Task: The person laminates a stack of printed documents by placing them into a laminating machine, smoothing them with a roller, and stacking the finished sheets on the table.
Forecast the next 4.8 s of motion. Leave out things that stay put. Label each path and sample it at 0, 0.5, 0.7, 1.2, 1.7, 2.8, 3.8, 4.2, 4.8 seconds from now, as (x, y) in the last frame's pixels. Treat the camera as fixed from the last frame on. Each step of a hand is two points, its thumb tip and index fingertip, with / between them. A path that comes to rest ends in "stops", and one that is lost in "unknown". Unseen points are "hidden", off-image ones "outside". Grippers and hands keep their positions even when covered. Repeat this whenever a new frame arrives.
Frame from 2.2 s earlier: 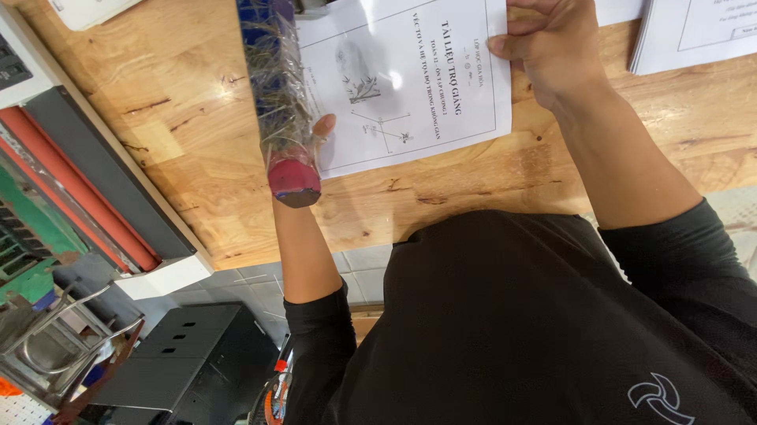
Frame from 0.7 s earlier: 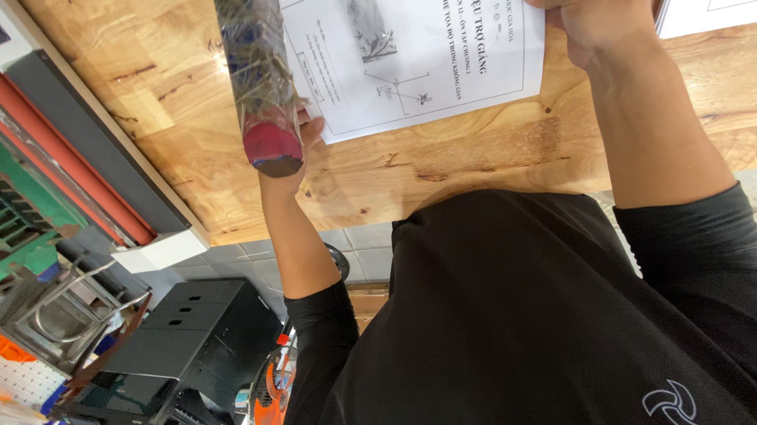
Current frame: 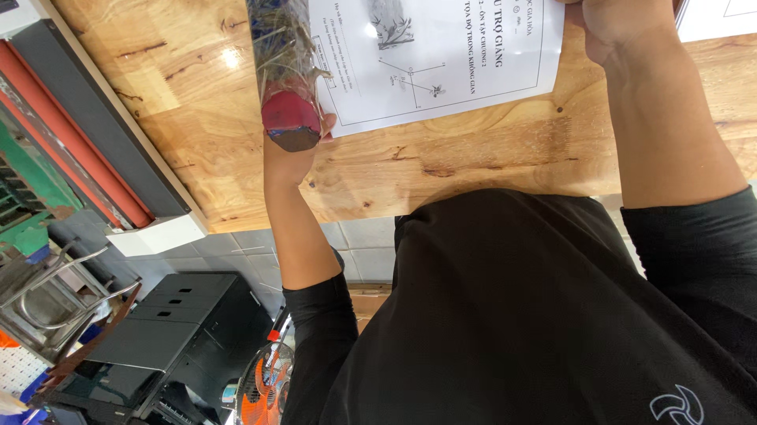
booklet with clear plastic cover: (428, 33) (419, 30) (419, 27) (426, 14) (430, 14) (436, 8) (434, 13) (429, 19) (430, 30)
heavy-duty stapler with blue, red-tipped lever: (282, 29) (282, 29) (282, 29) (302, 15) outside outside outside outside (277, 90)
left hand: (332, 116)/(316, 103) (329, 118)/(313, 98) (328, 119)/(313, 105) outside outside outside (339, 5)/outside (340, 3)/outside (293, 44)/(286, 28)

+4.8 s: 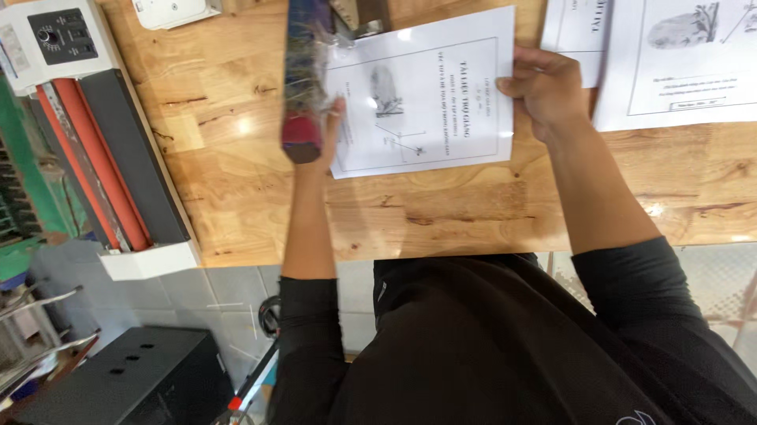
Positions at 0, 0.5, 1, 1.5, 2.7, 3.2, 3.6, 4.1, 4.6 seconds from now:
booklet with clear plastic cover: (416, 94) (389, 125) (368, 131) (369, 124) (357, 132) (358, 127) (362, 125) (356, 121) (348, 134)
heavy-duty stapler with blue, red-tipped lever: (305, 65) (305, 65) (305, 65) (305, 65) hidden hidden hidden (272, 114) (252, 85)
left hand: (314, 91)/(310, 82) (320, 145)/(310, 126) (310, 146)/(300, 123) (302, 137)/(292, 111) (313, 149)/(298, 113) (314, 146)/(298, 111) (318, 144)/(301, 109) (314, 141)/(297, 109) (314, 156)/(294, 123)
right hand: (502, 82)/(505, 53) (483, 103)/(482, 86) (449, 114)/(462, 75) (461, 105)/(475, 67) unknown

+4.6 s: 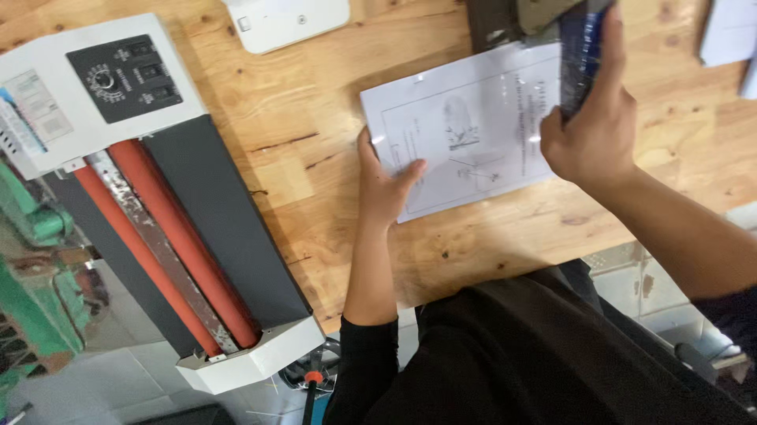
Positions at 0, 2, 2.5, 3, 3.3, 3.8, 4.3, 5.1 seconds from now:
heavy-duty stapler with blue, red-tipped lever: (577, 71) outside outside outside outside outside hidden hidden
stack of loose printed pages: outside outside outside outside outside outside outside (688, 307)
left hand: (425, 155)/(380, 115) outside outside/(711, 62) outside/(736, 48) outside/(749, 35) outside outside (515, 278)/(503, 282)

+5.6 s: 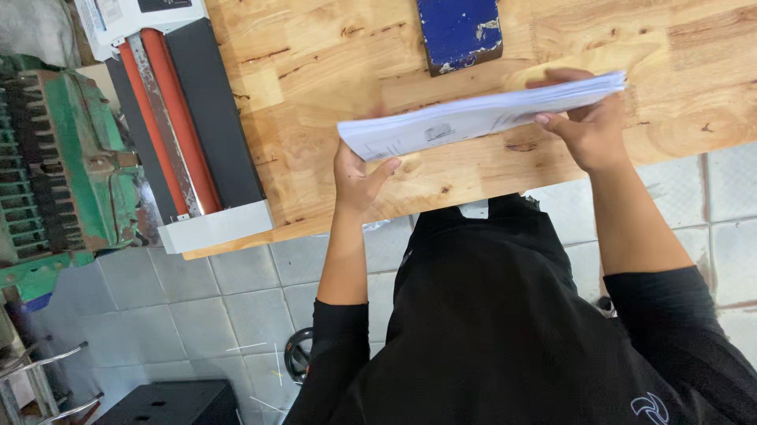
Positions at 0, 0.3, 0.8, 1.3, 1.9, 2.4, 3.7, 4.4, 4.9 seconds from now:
stack of loose printed pages: (475, 118) (474, 87) (473, 82) (461, 101) (455, 88) (458, 106) (449, 112) (463, 80) (471, 80)
left hand: (394, 153)/(372, 128) (399, 138)/(363, 116) (386, 132)/(362, 114) (387, 145)/(355, 130) (380, 127)/(362, 114) (384, 140)/(359, 116) (373, 142)/(341, 118) (379, 124)/(360, 107) (379, 112)/(349, 93)
right hand: (536, 116)/(542, 97) (521, 107)/(528, 86) (521, 112)/(539, 84) (521, 107)/(527, 89) (527, 102)/(538, 84) (525, 110)/(534, 87) (512, 120)/(518, 79) (534, 84)/(543, 61) (538, 82)/(556, 44)

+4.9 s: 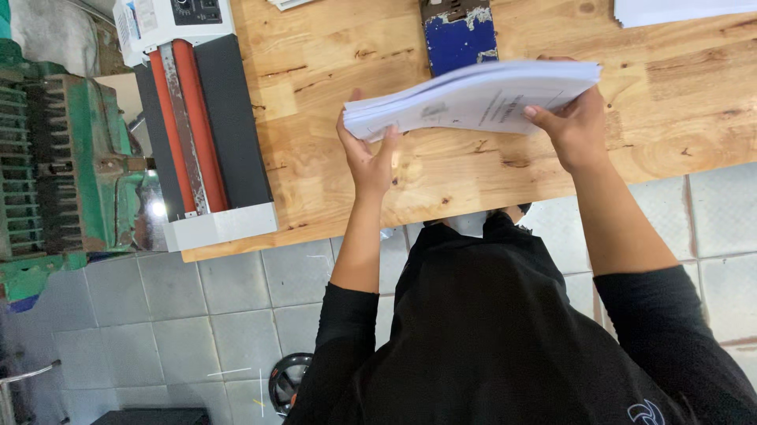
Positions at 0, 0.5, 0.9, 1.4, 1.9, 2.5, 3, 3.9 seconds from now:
stack of loose printed pages: (471, 98) (465, 93) (451, 99) (414, 121) (404, 124) (407, 119) (433, 103) (434, 84)
left hand: (388, 118)/(362, 100) (477, 190)/(406, 140) (465, 171)/(390, 138) (468, 171)/(371, 146) (465, 168)/(371, 143) (463, 164)/(376, 140) (462, 163)/(377, 138) (358, 138)/(352, 95)
right hand: (529, 101)/(545, 70) (458, 178)/(480, 136) (466, 145)/(479, 72) (401, 162)/(376, 80) (404, 166)/(378, 81) (393, 151)/(366, 60) (401, 125)/(369, 43) (489, 88)/(484, 68)

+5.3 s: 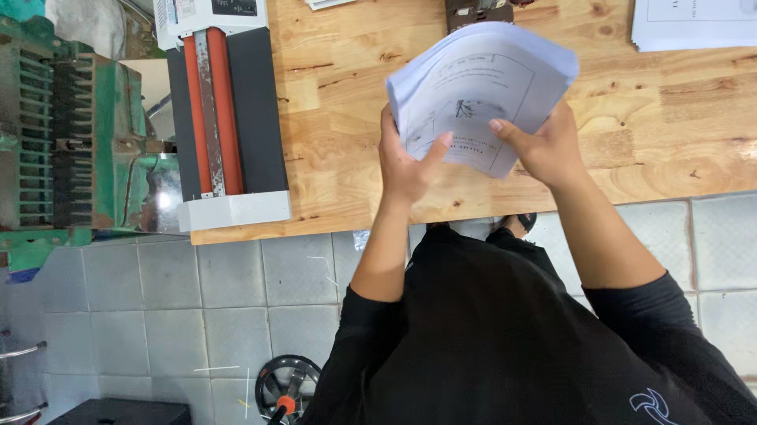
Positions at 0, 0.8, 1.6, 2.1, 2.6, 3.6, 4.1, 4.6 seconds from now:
stack of loose printed pages: (475, 97) (463, 103) (472, 91) (465, 96) (480, 95) (468, 104) (474, 90) (492, 95)
left hand: (437, 120)/(412, 97) (417, 112)/(394, 92) (431, 120)/(401, 93) (422, 104)/(400, 88) (438, 114)/(416, 87) (429, 118)/(411, 100) (423, 117)/(396, 95) (464, 154)/(404, 105)
right hand: (493, 117)/(497, 99) (489, 107)/(496, 89) (502, 100)/(514, 76) (501, 103)/(510, 77) (505, 97)/(518, 72) (500, 106)/(502, 92) (501, 101)/(509, 83) (487, 124)/(510, 88)

